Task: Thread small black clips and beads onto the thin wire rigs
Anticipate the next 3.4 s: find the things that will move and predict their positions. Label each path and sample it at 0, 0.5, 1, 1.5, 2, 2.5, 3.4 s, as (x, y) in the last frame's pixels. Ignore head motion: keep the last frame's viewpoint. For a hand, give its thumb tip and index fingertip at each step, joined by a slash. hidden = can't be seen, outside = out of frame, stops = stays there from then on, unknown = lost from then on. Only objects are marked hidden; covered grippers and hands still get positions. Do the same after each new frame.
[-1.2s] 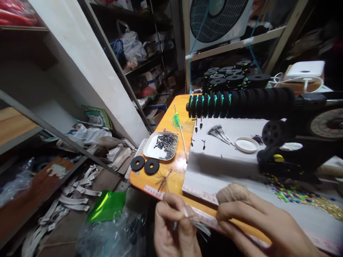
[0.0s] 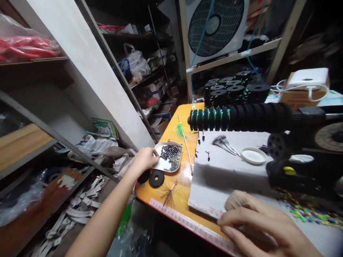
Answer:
silver wire rig bundle: hidden hidden (208, 246) (206, 254) outside outside hidden
small black clip: hidden (162, 157) (213, 219) (211, 224) (221, 231) (222, 231) (219, 236)
left hand: (159, 156)/(157, 152) (166, 157)/(163, 157) (211, 215)/(209, 215) (207, 219)/(207, 220) (219, 231)/(214, 229) (223, 233)/(216, 231) (215, 237)/(213, 244)

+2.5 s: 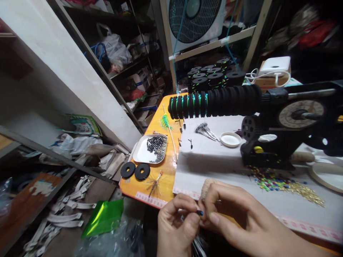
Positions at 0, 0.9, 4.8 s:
left hand: (201, 214)/(196, 213) (193, 221)/(192, 226) unknown
right hand: (204, 213)/(216, 225) (201, 214)/(201, 224) unknown

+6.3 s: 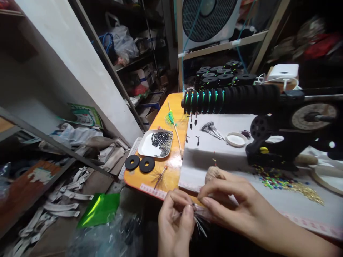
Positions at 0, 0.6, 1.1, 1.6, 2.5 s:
silver wire rig bundle: (197, 218) (199, 202) (204, 211) (210, 208) (212, 213)
left hand: (189, 204)/(190, 212) (206, 193)/(203, 196) (198, 194)/(197, 201) (215, 199)/(207, 203) (209, 199)/(205, 205)
right hand: (203, 195)/(202, 206) (208, 188)/(203, 195) (214, 186)/(210, 196) (216, 194)/(214, 204) (220, 200)/(212, 203)

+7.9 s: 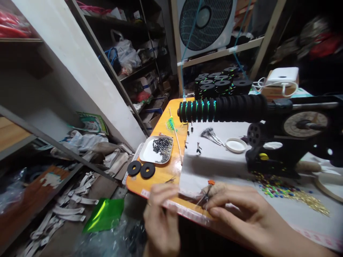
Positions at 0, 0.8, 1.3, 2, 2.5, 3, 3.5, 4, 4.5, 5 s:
orange-tipped wire rig bundle: (206, 195) (206, 191) (206, 205) (204, 214) (199, 209) (204, 210) (185, 213) (191, 219) (190, 218) (176, 220)
left hand: (165, 196)/(169, 187) (148, 175)/(144, 161) (197, 192)/(205, 185) (202, 204)/(200, 213) (198, 201)/(194, 206) (207, 208)/(205, 218) (186, 206)/(188, 218) (189, 211)/(193, 219) (188, 210)/(192, 218) (176, 216)/(181, 223)
right hand: (210, 207)/(208, 218) (208, 205)/(208, 214) (209, 217)/(214, 230) (210, 198)/(204, 205) (214, 206)/(209, 216) (212, 207)/(209, 218) (212, 203)/(207, 212) (212, 203)/(206, 212) (211, 202)/(205, 212) (220, 214)/(214, 221)

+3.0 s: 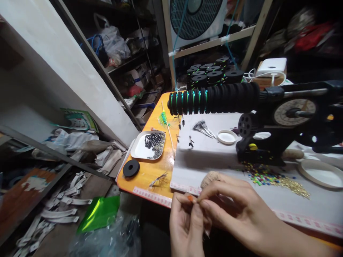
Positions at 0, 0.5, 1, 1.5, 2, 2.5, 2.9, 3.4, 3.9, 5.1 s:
silver wire rig bundle: (158, 180) (158, 180) (158, 180) (158, 180) (158, 180) (158, 180) (161, 179) (191, 213) (196, 213) (177, 215)
orange-tipped wire rig bundle: (195, 205) (176, 209) (183, 215) (181, 214) (166, 219) (158, 186) (155, 170) stops
left hand: (198, 203)/(197, 212) (177, 203)/(179, 214) (180, 206)/(184, 215) (179, 206)/(183, 214) (166, 215)/(172, 220) (146, 168)/(150, 155) (159, 179)/(164, 180) (186, 199)/(186, 207) (187, 198)/(187, 205) (179, 210)/(181, 215)
right hand: (203, 201)/(200, 212) (203, 197)/(198, 207) (203, 197)/(198, 207) (203, 197)/(197, 206) (211, 208)/(206, 215) (209, 197)/(208, 205) (206, 195)/(202, 203) (206, 187)/(203, 196) (210, 220)/(196, 217) (203, 191)/(202, 203)

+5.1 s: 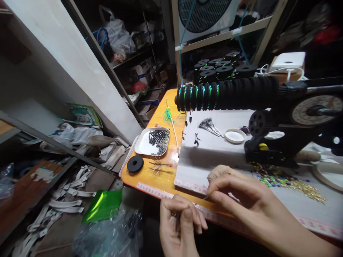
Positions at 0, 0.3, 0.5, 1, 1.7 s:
silver wire rig bundle: (183, 212) (185, 212) (197, 206) (196, 204) hidden
left hand: (185, 207)/(186, 213) (186, 204)/(189, 211) (193, 204)/(194, 214) (183, 190)/(185, 200) (167, 136)/(165, 135)
right hand: (210, 190)/(209, 201) (210, 193)/(209, 203) (209, 201)/(200, 206) (217, 211)/(212, 214) (219, 198)/(219, 206)

